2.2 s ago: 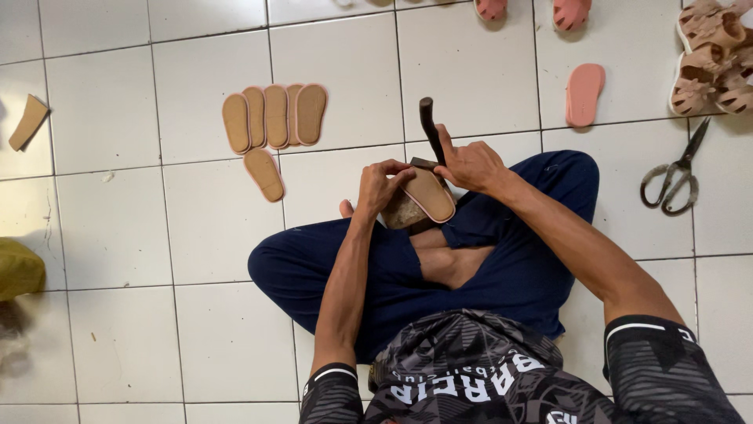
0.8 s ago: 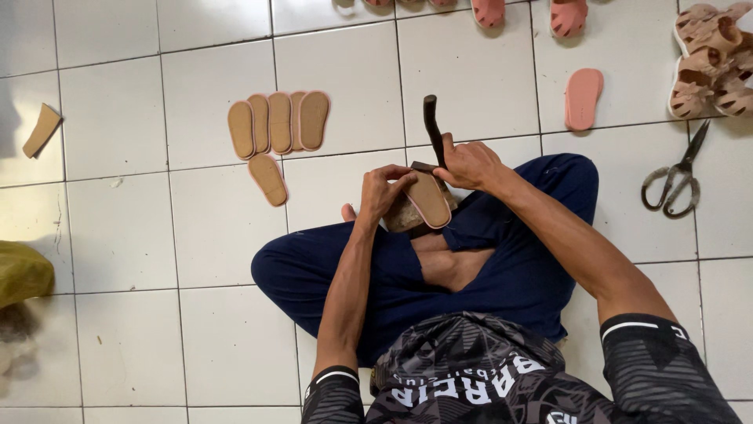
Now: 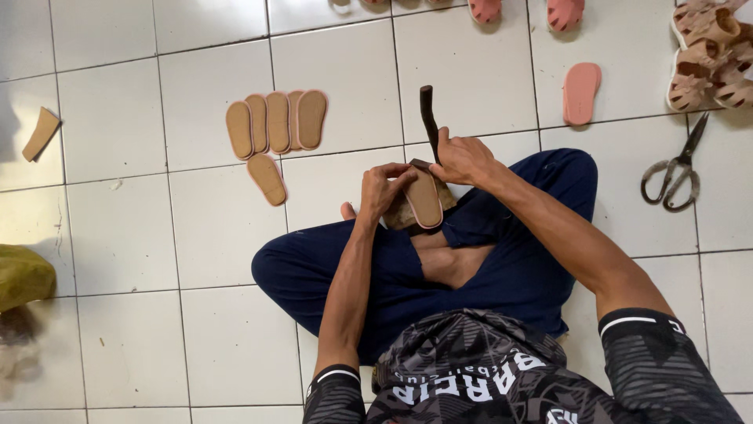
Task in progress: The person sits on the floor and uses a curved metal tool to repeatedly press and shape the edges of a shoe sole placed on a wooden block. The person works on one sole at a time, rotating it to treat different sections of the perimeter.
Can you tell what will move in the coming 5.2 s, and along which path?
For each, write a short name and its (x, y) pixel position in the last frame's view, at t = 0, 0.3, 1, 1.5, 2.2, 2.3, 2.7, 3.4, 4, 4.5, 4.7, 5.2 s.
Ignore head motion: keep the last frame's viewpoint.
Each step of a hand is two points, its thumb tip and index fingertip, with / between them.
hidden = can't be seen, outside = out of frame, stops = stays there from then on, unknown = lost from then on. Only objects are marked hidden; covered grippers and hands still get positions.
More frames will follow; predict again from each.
dark curved metal hammer tool: (432, 132) (434, 134) (438, 131) (438, 136) (439, 132) (437, 132) (438, 139) (436, 131) (436, 136) (449, 124) (440, 131) (433, 138)
tan shoe sole with pink edging: (424, 198) (424, 198) (419, 198) (418, 199) (414, 199) (414, 199) (411, 200) stops
right hand: (433, 167)/(449, 129) (438, 168)/(450, 130) (434, 168)/(453, 131) (436, 171)/(451, 133) (436, 169)/(454, 133) (435, 169)/(453, 133) (439, 170)/(444, 127) (435, 167)/(452, 129) (437, 168)/(447, 126) (442, 156)/(462, 121) (437, 166)/(455, 137) (438, 168)/(446, 129)

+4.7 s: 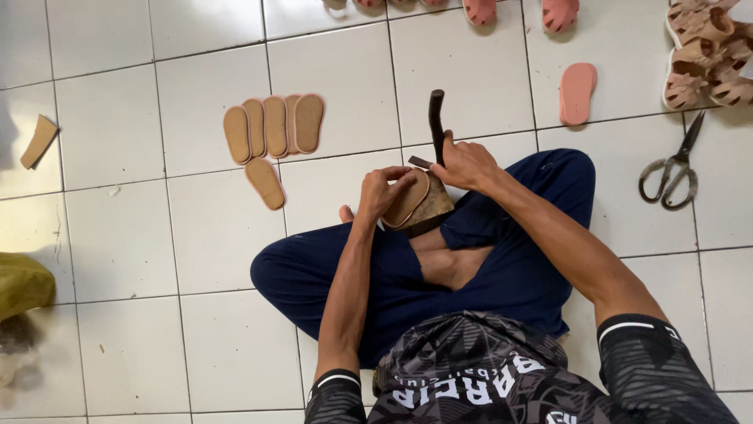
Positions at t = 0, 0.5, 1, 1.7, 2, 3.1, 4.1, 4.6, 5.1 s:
dark curved metal hammer tool: (438, 133) (431, 139) (435, 135) (426, 141) (437, 129) (435, 128) (480, 145) (498, 175) (497, 167)
left hand: (413, 177)/(408, 169) (414, 177)/(408, 172) (412, 179)/(406, 170) (412, 179)/(406, 173) (410, 178)/(404, 168) (411, 181)/(405, 172) (412, 185)/(409, 170) (412, 207)/(407, 200) (414, 197)/(405, 177)
right hand: (435, 168)/(453, 138) (437, 170)/(444, 131) (435, 167)/(446, 130) (436, 166)/(436, 131) (438, 162)/(449, 126) (438, 157)/(449, 120) (441, 176)/(460, 161) (441, 202)/(470, 178) (442, 182)/(464, 172)

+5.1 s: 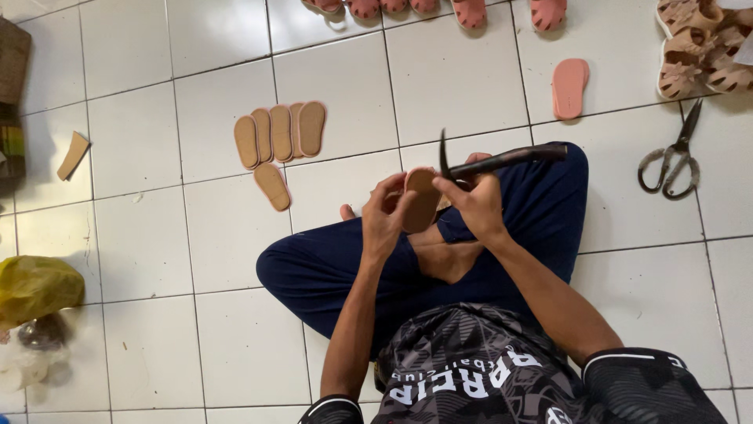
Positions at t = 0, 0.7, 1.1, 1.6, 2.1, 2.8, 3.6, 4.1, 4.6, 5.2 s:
dark curved metal hammer tool: (492, 163) (442, 133) (431, 136) (448, 129) (431, 144) (423, 140) (424, 140) (445, 132) (429, 147) (431, 140)
tan shoe sole with pink edging: (419, 199) (416, 189) (419, 188) (422, 185) stops
left hand: (412, 195)/(404, 177) (411, 177)/(408, 170) (416, 176)/(413, 173) (416, 178)/(404, 160) (416, 182)/(411, 174) (413, 179)/(408, 175) (412, 177)/(409, 174) (412, 177)/(403, 167) (411, 177)/(408, 173) (412, 177)/(409, 171)
right hand: (439, 179)/(460, 169) (432, 169)/(454, 144) (438, 169)/(447, 132) (442, 164)/(461, 128) (437, 176)/(447, 140) (433, 174)/(441, 138) (429, 178)/(442, 142) (441, 168)/(462, 136) (436, 180)/(448, 145) (432, 176)/(450, 141)

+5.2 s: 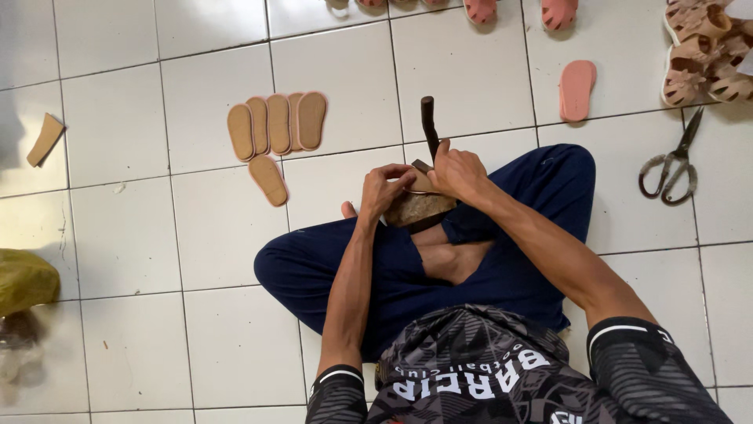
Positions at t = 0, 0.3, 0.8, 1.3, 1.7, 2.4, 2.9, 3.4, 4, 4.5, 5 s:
dark curved metal hammer tool: (432, 137) (437, 138) (441, 132) (440, 134) (438, 133) (450, 131) (442, 133) (439, 132) (444, 136) stops
right hand: (431, 173)/(450, 138) (437, 175)/(456, 140) (435, 170)/(459, 137) (434, 173)/(457, 138) (435, 173)/(455, 137) (438, 168)/(463, 144) (436, 172)/(460, 140) (435, 173)/(456, 138) (436, 176)/(457, 159) (437, 177)/(459, 142) (439, 168)/(460, 135)

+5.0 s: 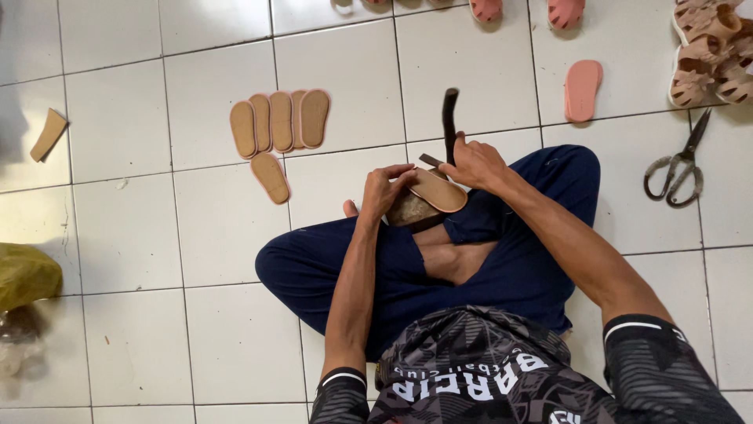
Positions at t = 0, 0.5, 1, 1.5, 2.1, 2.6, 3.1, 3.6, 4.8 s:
dark curved metal hammer tool: (449, 131) (443, 134) (441, 139) (439, 146) (442, 134) (440, 134) (438, 138) (453, 128) (446, 131)
tan shoe sole with pink edging: (437, 191) (439, 191) (437, 192) (436, 193) (434, 192) (436, 193) (436, 195) (428, 195) (422, 198)

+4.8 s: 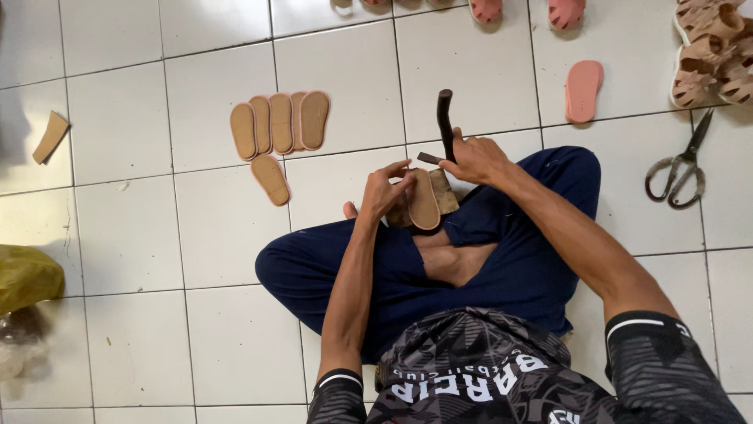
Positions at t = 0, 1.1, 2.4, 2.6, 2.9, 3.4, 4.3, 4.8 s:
right hand: (443, 165)/(458, 131) (440, 166)/(456, 130) (439, 164)/(459, 133) (437, 172)/(456, 154) (437, 172)/(457, 137) (439, 174)/(456, 139) (439, 170)/(447, 135) (435, 171)/(454, 151)

